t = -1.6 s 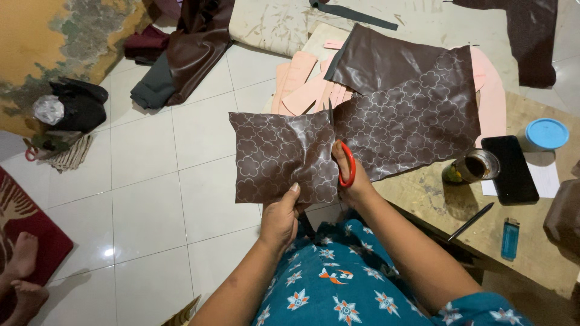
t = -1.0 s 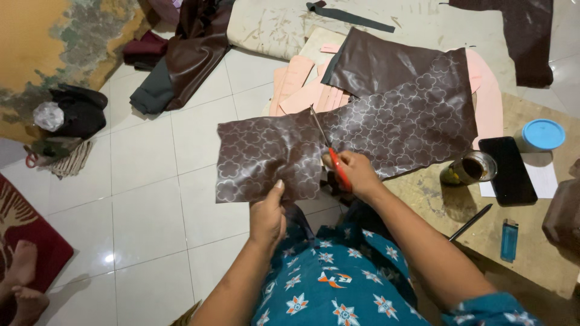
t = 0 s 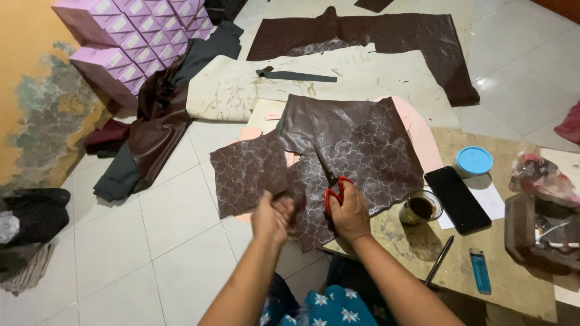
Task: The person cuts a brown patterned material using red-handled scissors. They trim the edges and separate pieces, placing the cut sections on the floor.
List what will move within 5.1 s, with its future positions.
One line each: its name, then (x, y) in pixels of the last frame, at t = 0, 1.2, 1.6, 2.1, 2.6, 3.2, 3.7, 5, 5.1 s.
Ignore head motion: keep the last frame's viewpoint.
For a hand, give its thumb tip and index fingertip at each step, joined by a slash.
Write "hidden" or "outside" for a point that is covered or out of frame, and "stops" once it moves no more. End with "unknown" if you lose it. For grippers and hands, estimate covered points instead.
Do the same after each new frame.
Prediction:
red-handled scissors: (333, 181) (333, 184) (330, 184) (336, 182) (335, 184) (334, 182) (334, 184) (344, 177) (350, 177)
square brown patterned leather piece: (248, 174) (229, 172) (235, 170) (239, 184) (253, 191) stops
left hand: (267, 193)/(279, 196) (291, 149)/(294, 147) (217, 176)/(193, 194) (230, 206)/(216, 199) (273, 184)/(266, 170) (285, 147)/(275, 135) (295, 147)/(279, 140) (318, 232)/(307, 223) (328, 230)/(318, 217)
right hand: (330, 196)/(342, 181) (331, 199)/(343, 184) (329, 199)/(340, 185) (332, 196)/(343, 185) (332, 196)/(342, 185) (333, 198)/(344, 184) (332, 200)/(343, 186) (337, 183)/(345, 174) (342, 184)/(348, 180)

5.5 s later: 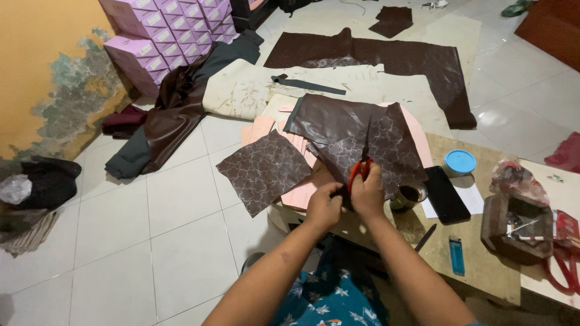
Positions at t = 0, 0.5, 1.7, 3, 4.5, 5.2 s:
red-handled scissors: (364, 158) (349, 160) (295, 226) (281, 222) (277, 215) (280, 216)
large brown patterned leather sheet: (358, 145) (328, 125) (308, 151) stops
left hand: (340, 192)/(343, 181) (265, 142)/(269, 135) (256, 201)/(266, 200) (259, 207)/(262, 204) (255, 211)/(261, 210) (247, 213)/(251, 210)
right hand: (356, 168)/(362, 162) (333, 169)/(349, 169) (294, 233)/(290, 240) (282, 224)/(279, 240) (281, 210)/(274, 231) (280, 215)/(278, 232)

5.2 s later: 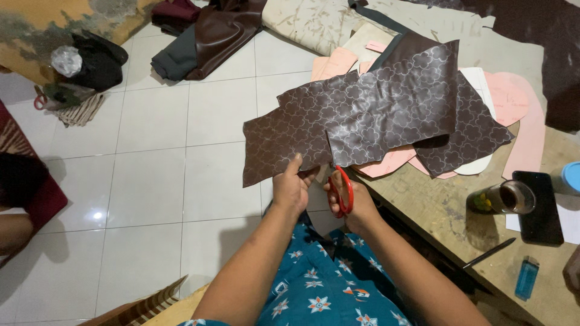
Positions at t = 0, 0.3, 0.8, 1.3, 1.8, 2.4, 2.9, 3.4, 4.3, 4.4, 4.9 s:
red-handled scissors: (335, 172) (337, 167) (338, 165) (337, 167) (336, 166) (342, 164) (345, 168) (347, 137) (378, 86) (384, 85) (399, 81)
large brown patterned leather sheet: (388, 106) (389, 108) (389, 108) (389, 109) (390, 109) (390, 109) (391, 108) (402, 89) (432, 37) (439, 33) (451, 29)
brown patterned leather piece with curved edge: (284, 142) (283, 143) (282, 145) (284, 145) (283, 145) (281, 146) (278, 142) (285, 123) (304, 53) (308, 46) (321, 36)
left hand: (297, 157)/(301, 154) (303, 160)/(307, 154) (301, 164)/(306, 158) (305, 164)/(312, 160) (303, 163)/(309, 161) (300, 164)/(305, 163) (296, 168)/(296, 155) (302, 153)/(305, 140) (314, 89)/(322, 95) (320, 83)/(331, 101) (337, 72)/(340, 98)
right hand: (337, 172)/(326, 188) (344, 162)/(327, 182) (350, 162)/(336, 175) (345, 164)/(334, 176) (344, 163)/(330, 179) (348, 167)/(337, 182) (353, 159)/(336, 187) (360, 135)/(338, 156) (398, 83)/(361, 111) (404, 84)/(367, 113) (420, 83)/(381, 103)

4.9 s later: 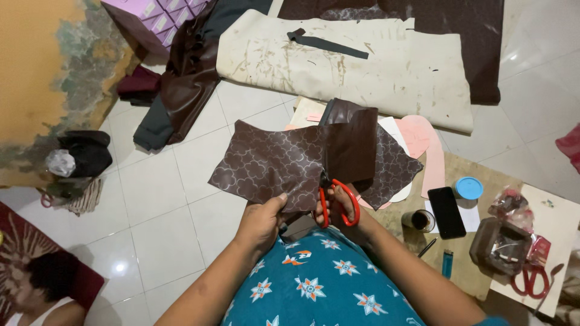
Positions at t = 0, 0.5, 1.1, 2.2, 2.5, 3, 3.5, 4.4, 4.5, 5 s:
red-handled scissors: (326, 184) (329, 182) (330, 182) (331, 182) (335, 179) (336, 177) (337, 178) (338, 179) (338, 178) (345, 178)
large brown patterned leather sheet: (349, 143) (352, 146) (354, 145) (355, 147) (360, 144) stops
brown patterned leather piece with curved edge: (269, 166) (271, 160) (274, 158) (276, 164) (280, 161) stops
left hand: (286, 193)/(294, 199) (283, 193)/(291, 184) (284, 189)/(293, 181) (283, 193)/(289, 181) (287, 190)/(296, 180) (288, 189)/(296, 182) (289, 190)/(295, 180) (290, 190)/(298, 182) (289, 191)/(296, 180) (287, 192)/(290, 177)
right hand: (338, 187)/(320, 197) (345, 185)/(327, 196) (346, 188)/(325, 205) (339, 182)/(327, 194) (350, 182)/(319, 187) (346, 177)/(325, 192) (348, 179)/(332, 192) (349, 183)/(328, 193) (350, 183)/(329, 192) (356, 185)/(338, 196)

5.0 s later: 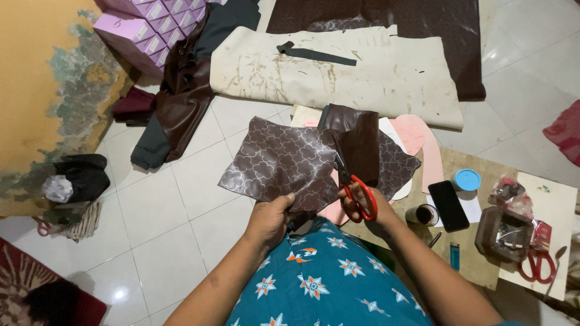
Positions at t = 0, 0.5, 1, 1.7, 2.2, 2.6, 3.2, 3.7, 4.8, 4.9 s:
red-handled scissors: (346, 178) (348, 174) (350, 174) (349, 175) (348, 176) (345, 177) (328, 195) (370, 204) (430, 139) (446, 125)
large brown patterned leather sheet: (357, 145) (361, 142) (361, 144) (362, 144) (362, 145) (362, 146) (353, 149) (353, 149) (366, 134) (380, 114)
brown patterned leather piece with curved edge: (281, 164) (288, 166) (288, 166) (288, 167) (291, 168) (290, 170) (266, 189) (290, 191) (317, 191) (319, 185)
left hand: (291, 196)/(293, 181) (296, 198)/(302, 189) (296, 199)/(305, 193) (297, 198)/(303, 190) (298, 201)/(303, 187) (298, 201)/(304, 189) (279, 208)/(286, 205) (310, 210)/(314, 213) (306, 177)/(303, 173) (309, 167)/(305, 159)
right hand: (358, 184)/(341, 197) (365, 177)/(345, 189) (366, 177)/(351, 189) (364, 180)/(347, 193) (356, 180)/(342, 194) (347, 181)/(335, 196) (322, 198)/(322, 211) (349, 215)/(358, 221) (404, 145)/(409, 142) (418, 136)/(424, 131)

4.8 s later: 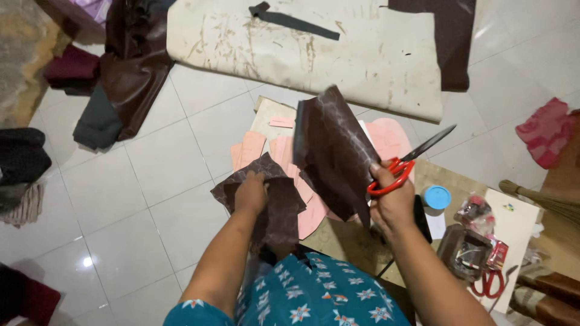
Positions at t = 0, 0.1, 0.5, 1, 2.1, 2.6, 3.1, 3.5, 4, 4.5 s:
red-handled scissors: (405, 161) (423, 154) (411, 149) (376, 166) (307, 217) (314, 227) (383, 241) (318, 241) (288, 246) (279, 228)
large brown patterned leather sheet: (333, 152) (350, 138) (319, 147) (234, 150) (262, 111) (282, 123) (331, 107) (303, 170) (296, 174) (296, 175)
brown patterned leather piece with curved edge: (276, 208) (278, 203) (277, 225) stops
left hand: (268, 182)/(265, 178) (272, 173)/(267, 163) (331, 257)/(344, 237) (321, 163)/(342, 163) (267, 126)/(291, 119) (272, 124)/(298, 114) (329, 126)/(356, 118) (270, 172)/(280, 170) (263, 195)/(267, 198) (265, 200)/(269, 204)
right hand: (375, 165)/(382, 161) (391, 163)/(398, 157) (378, 132)/(390, 138) (328, 168)/(342, 160) (311, 232)/(294, 229) (319, 234)/(300, 237) (382, 257)/(355, 234) (309, 261)/(321, 247) (294, 248)/(284, 264) (284, 230)/(271, 240)

